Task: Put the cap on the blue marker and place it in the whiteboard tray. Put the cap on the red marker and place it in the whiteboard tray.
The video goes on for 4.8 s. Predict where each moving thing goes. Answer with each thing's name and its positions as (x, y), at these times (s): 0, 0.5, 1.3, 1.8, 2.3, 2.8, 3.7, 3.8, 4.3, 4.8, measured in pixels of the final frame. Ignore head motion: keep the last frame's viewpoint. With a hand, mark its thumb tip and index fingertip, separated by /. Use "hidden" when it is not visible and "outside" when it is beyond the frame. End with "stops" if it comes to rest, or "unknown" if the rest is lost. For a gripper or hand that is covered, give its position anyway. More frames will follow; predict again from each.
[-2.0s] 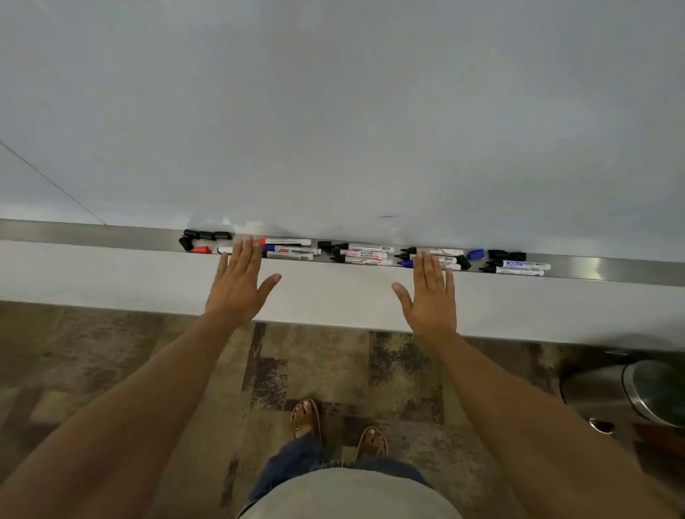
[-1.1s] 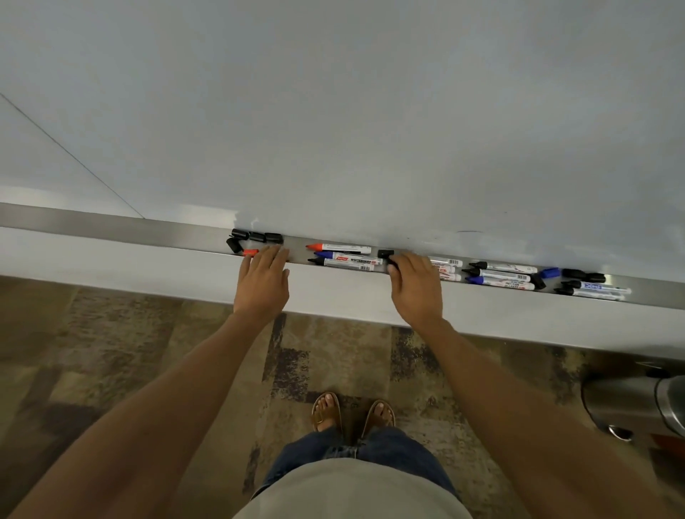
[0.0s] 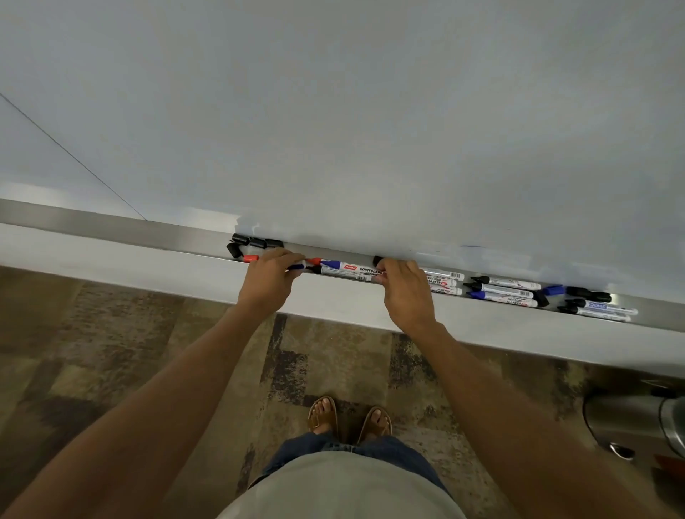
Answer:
blue marker with white barrel: (355, 269) (367, 271) (377, 292) (384, 306) (373, 297) (364, 290) (343, 256) (345, 255) stops
blue marker cap: (295, 266) (320, 272) (349, 286) (366, 303) (378, 308) (342, 287) (320, 253) (325, 251) stops
red marker cap: (250, 258) (250, 258) (250, 258) (250, 258) (250, 258) (250, 258) (259, 261) (259, 261) (264, 262) (303, 260)
left hand: (297, 266)/(300, 254) (322, 276)/(325, 265) (360, 290)/(363, 284) (370, 309)/(379, 301) (372, 315)/(390, 303) (318, 295)/(316, 279) (251, 269)/(261, 260) (248, 267)/(261, 260) (260, 260)/(268, 251) (296, 256)/(303, 251)
right hand: (384, 277)/(383, 269) (393, 275)/(389, 266) (368, 292)/(382, 302) (352, 304)/(391, 325) (370, 309)/(388, 325) (372, 302)/(359, 283) (351, 282)/(341, 265) (351, 280)/(342, 265) (341, 270)/(340, 257) (367, 284)/(356, 264)

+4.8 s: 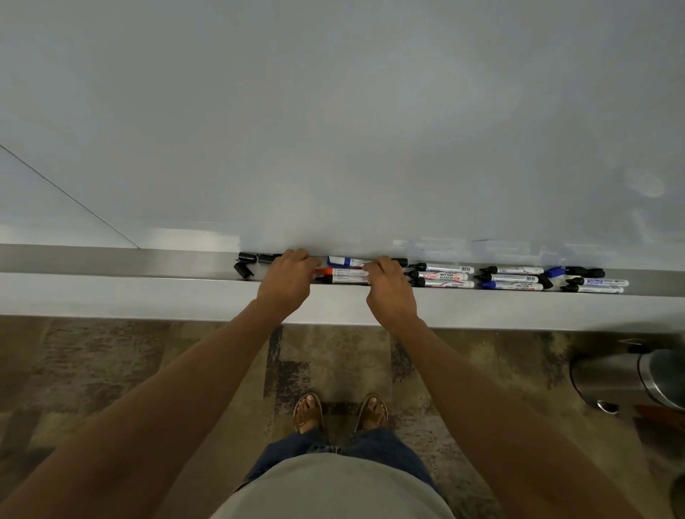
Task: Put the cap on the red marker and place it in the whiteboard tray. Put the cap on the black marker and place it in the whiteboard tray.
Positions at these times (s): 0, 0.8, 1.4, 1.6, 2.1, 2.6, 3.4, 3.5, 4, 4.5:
red marker: (351, 273) (349, 271) (351, 264) (352, 265) (358, 278) (357, 291) (351, 274) stops
red marker cap: (317, 272) (320, 269) (318, 267) (324, 267) (353, 277) (345, 276) (334, 274) stops
black marker cap: (244, 271) (244, 271) (244, 271) (244, 271) (244, 271) (244, 271) (247, 268) (248, 268) (249, 266) (274, 273)
left hand: (311, 269)/(316, 262) (312, 265)/(315, 263) (327, 273)/(327, 250) (333, 274)/(329, 253) (361, 291)/(357, 278) (366, 300)/(361, 292) (258, 270)/(251, 260) (255, 268)/(246, 259) (252, 271)/(242, 261) (287, 274)/(280, 265)
right hand: (385, 288)/(371, 270) (369, 280)/(369, 267) (376, 271)/(360, 258) (378, 270)/(360, 257) (341, 295)/(366, 282) (348, 304)/(374, 308) (378, 289)/(356, 267) (377, 292)/(357, 272) (361, 285)/(362, 276) (361, 285)/(361, 274)

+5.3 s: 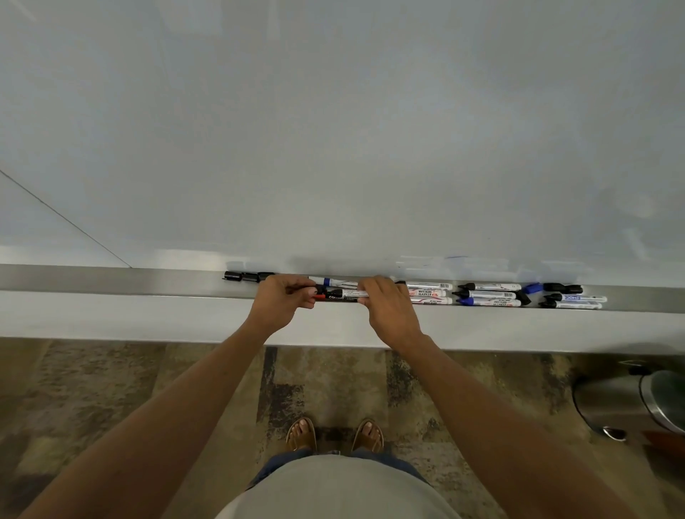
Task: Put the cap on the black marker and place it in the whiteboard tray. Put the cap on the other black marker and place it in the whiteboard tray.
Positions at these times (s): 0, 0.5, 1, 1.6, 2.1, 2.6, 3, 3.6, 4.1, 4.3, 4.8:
black marker with white barrel: (354, 293) (350, 298) (356, 318) (348, 308) (348, 299) (350, 298) stops
black marker cap: (318, 289) (333, 297) (343, 319) (331, 306) (333, 297) (318, 296) stops
black marker with white barrel: (429, 301) (429, 301) (429, 301) (429, 301) (429, 301) (429, 301) (429, 301) (429, 301) (419, 300) (414, 300) (404, 299)
left hand: (310, 293)/(315, 288) (324, 296)/(324, 293) (336, 311)/(337, 317) (318, 296)/(321, 292) (306, 311)/(315, 280) (305, 307)/(312, 276) (305, 305)/(313, 275) (302, 297)/(304, 275) (253, 291)/(262, 275) (254, 289)/(262, 275) (245, 299)/(256, 275)
right hand: (365, 296)/(363, 290) (345, 307)/(351, 289) (327, 320)/(363, 329) (344, 312)/(351, 304) (371, 312)/(353, 298) (362, 311)/(340, 291) (354, 307)/(337, 298) (358, 322)/(339, 294) (409, 303)/(409, 289) (416, 307)/(414, 301) (415, 303)/(417, 296)

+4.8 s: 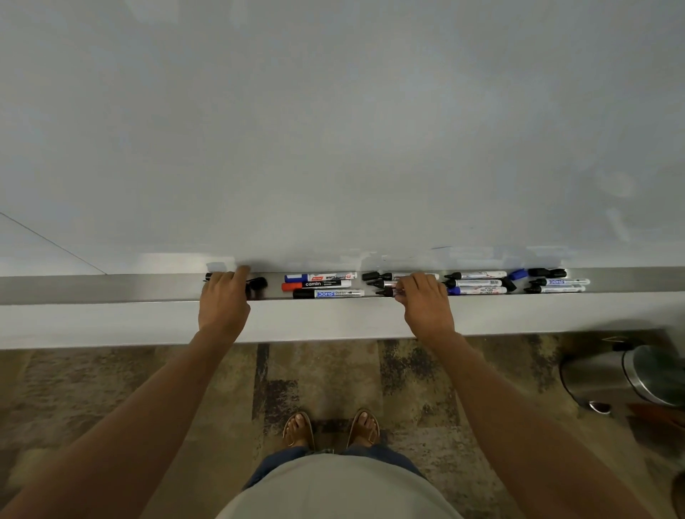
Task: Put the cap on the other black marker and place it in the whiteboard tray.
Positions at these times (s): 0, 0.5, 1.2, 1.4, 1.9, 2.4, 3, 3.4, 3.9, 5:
black marker with white barrel: (392, 292) (390, 292) (385, 294) (386, 293) (386, 292) (401, 304) (408, 317) (409, 310) (410, 275) hidden
black marker cap: hidden (286, 280) (353, 283) (361, 286) (365, 284) (389, 305) (393, 317) (395, 310) (404, 274) (408, 283)
left hand: (228, 301)/(239, 276) (286, 285)/(288, 267) (345, 282)/(348, 272) (349, 279)/(352, 276) (355, 280)/(354, 276) (378, 303)/(369, 295) (382, 316)/(374, 309) (381, 300)/(375, 299) (364, 283)/(369, 275) (363, 284)/(365, 275)
right hand: (403, 295)/(405, 289) (404, 297)/(401, 290) (389, 292)/(385, 281) (390, 295)/(386, 283) (391, 297)/(389, 288) (369, 305)/(390, 303) (372, 316)/(395, 325) (374, 309)/(397, 304) (434, 294)/(416, 270) (414, 294)/(413, 286)

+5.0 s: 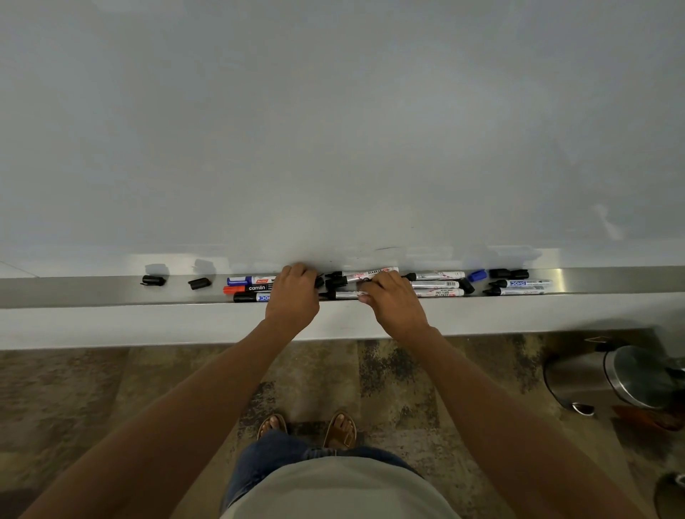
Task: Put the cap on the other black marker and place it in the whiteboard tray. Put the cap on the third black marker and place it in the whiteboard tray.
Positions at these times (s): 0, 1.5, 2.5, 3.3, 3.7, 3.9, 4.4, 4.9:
black marker with white barrel: (351, 294) (367, 296) (369, 307) (353, 301) (335, 304) stops
black marker cap: (319, 280) (343, 288) (353, 300) (335, 298) (324, 299) stops
black marker with white barrel: (364, 275) (364, 275) (364, 275) (364, 275) (364, 275) (364, 275) (364, 275) (337, 280)
left hand: (309, 286)/(313, 277) (340, 289)/(346, 272) (333, 300)/(344, 290) (298, 309)/(279, 275) (298, 312)/(275, 277) stops
right hand: (363, 297)/(365, 288) (343, 288)/(364, 291) (334, 294)/(359, 298) (361, 303)/(357, 283) (337, 316)/(348, 281) (330, 318)/(342, 282) (354, 288)/(364, 278) (360, 283)/(365, 274)

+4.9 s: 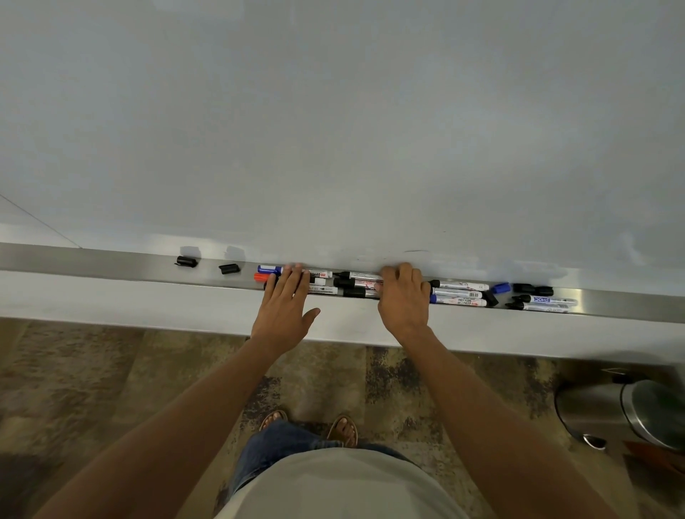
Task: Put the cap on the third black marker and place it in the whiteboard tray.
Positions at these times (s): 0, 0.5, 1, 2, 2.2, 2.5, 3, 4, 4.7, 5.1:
black marker with white barrel: (366, 276) (365, 278) (379, 275) (341, 278) (327, 281) (304, 288) (267, 291) (272, 321) (283, 309) (325, 276)
black marker cap: (229, 269) (229, 269) (229, 269) (232, 268) (232, 267) (233, 267) (269, 282) (303, 305) (323, 302) (342, 281)
left hand: (317, 306)/(304, 269) (332, 306)/(326, 279) (355, 297)/(350, 280) (231, 277)/(232, 268) (231, 274)/(231, 270) (235, 271)/(236, 261) (259, 285)/(258, 276) (297, 309)/(299, 298) (284, 284)/(284, 285) (202, 274)/(199, 265)
right hand: (384, 283)/(389, 275) (382, 286)/(387, 278) (394, 287)/(389, 274) (378, 292)/(374, 286) (371, 293)/(367, 287) (360, 297)/(356, 290) (339, 295)/(335, 289) (282, 311)/(305, 300) (310, 295)/(325, 293) (368, 301)/(350, 276)

